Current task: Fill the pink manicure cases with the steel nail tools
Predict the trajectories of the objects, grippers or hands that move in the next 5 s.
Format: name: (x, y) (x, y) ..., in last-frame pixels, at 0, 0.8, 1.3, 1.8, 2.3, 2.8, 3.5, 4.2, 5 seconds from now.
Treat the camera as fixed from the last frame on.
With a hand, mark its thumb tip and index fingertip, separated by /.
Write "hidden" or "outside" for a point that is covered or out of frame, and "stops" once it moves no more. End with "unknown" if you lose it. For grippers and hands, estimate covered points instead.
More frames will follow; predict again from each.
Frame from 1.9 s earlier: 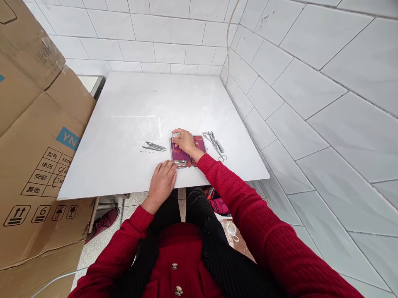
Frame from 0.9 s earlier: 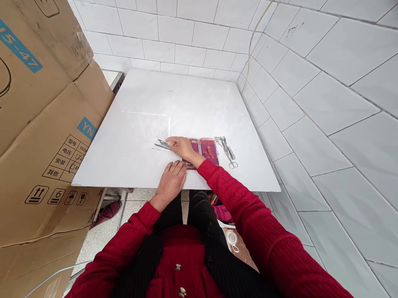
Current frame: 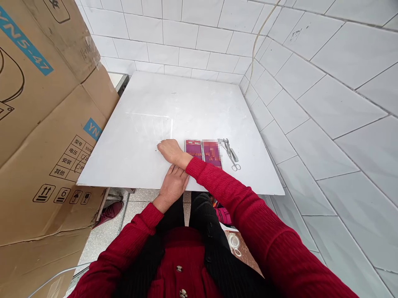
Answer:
slim steel nail pick: hidden (184, 138) (187, 142) (187, 143) (186, 145) (186, 148) (187, 149) (186, 150) hidden
right hand: (164, 149)/(162, 152) (183, 141)/(180, 132) (188, 142)/(185, 136) (189, 142)/(184, 138) (192, 141)/(184, 140) (192, 145)/(184, 143) (192, 147)/(186, 145) (188, 154)/(185, 144) (179, 150)/(177, 152)

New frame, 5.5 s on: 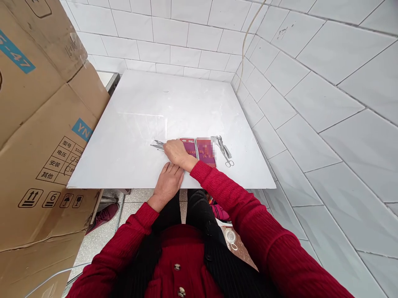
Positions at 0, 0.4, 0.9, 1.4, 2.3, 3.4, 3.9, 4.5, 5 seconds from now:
steel cuticle pusher: hidden hidden hidden hidden hidden (160, 144) (183, 141) (182, 141) (182, 144)
right hand: (168, 150)/(166, 153) (168, 146)/(168, 149) (168, 145)/(167, 149) (166, 146)/(165, 150) (169, 147)/(168, 151) (168, 148)/(165, 150) (184, 144)/(181, 133) (183, 143)/(179, 134) (184, 139)/(179, 138)

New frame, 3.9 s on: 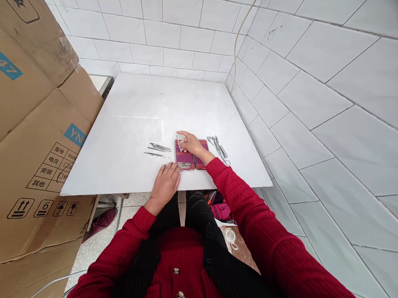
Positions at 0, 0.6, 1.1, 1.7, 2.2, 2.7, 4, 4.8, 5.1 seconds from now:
steel cuticle pusher: (178, 142) (178, 143) (178, 146) (178, 149) (178, 150) (178, 151) hidden hidden hidden
flat steel nail tool: hidden hidden hidden hidden hidden hidden hidden (150, 147) (165, 140)
right hand: (180, 146)/(176, 134) (179, 144)/(175, 136) (180, 141)/(174, 140) (181, 143)/(175, 142) (181, 144)/(174, 143) (181, 145)/(175, 143) (176, 151)/(171, 153) (157, 153)/(154, 154) (167, 141)/(166, 143)

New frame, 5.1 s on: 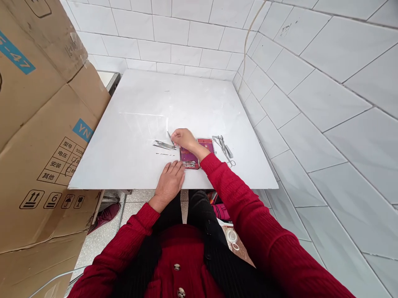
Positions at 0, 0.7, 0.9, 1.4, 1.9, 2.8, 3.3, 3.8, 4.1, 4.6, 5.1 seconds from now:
flat steel nail tool: (170, 137) (185, 142) (185, 143) (185, 147) (184, 147) (184, 148) hidden hidden hidden hidden hidden
flat steel nail file: hidden hidden hidden hidden hidden hidden (162, 144) (164, 143) (161, 144) (159, 144) (171, 140)
right hand: (172, 139)/(171, 141) (185, 141)/(183, 133) (187, 140)/(181, 137) (188, 141)/(181, 140) (189, 143)/(182, 142) (188, 139)/(182, 138) (170, 147)/(168, 151) (174, 145)/(172, 149) (167, 147)/(167, 151) (165, 149)/(163, 152) (174, 146)/(174, 147)

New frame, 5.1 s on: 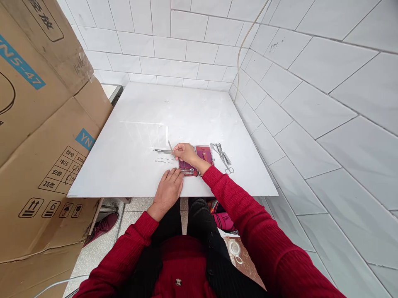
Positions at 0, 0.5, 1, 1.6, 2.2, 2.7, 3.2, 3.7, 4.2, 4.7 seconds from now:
flat steel nail file: (170, 147) (184, 149) (186, 149) (185, 153) stops
thin steel ear pick: (164, 160) (164, 160) (164, 160) (164, 160) (164, 160) (164, 160) (164, 160) (163, 161) (188, 146) (187, 148)
right hand: (174, 153)/(174, 154) (184, 153)/(183, 141) (187, 151)/(183, 140) (191, 148)/(183, 145) (190, 149)/(183, 149) (188, 153)/(183, 153) (170, 160)/(169, 163) (167, 162)/(165, 165) (190, 150)/(187, 148) (191, 149)/(186, 139)

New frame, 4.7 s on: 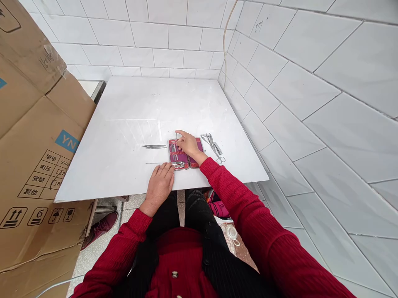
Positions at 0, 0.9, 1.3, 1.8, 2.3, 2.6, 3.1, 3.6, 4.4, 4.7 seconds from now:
thin steel ear pick: (177, 142) (177, 148) (178, 149) stops
right hand: (180, 143)/(175, 133) (179, 142)/(174, 142) (179, 143)/(174, 144) (177, 147)/(173, 144) (174, 160)/(173, 151) (175, 161)/(173, 153) (175, 158)/(173, 152) (178, 160)/(175, 153) (185, 162)/(182, 161) (184, 160)/(179, 159)

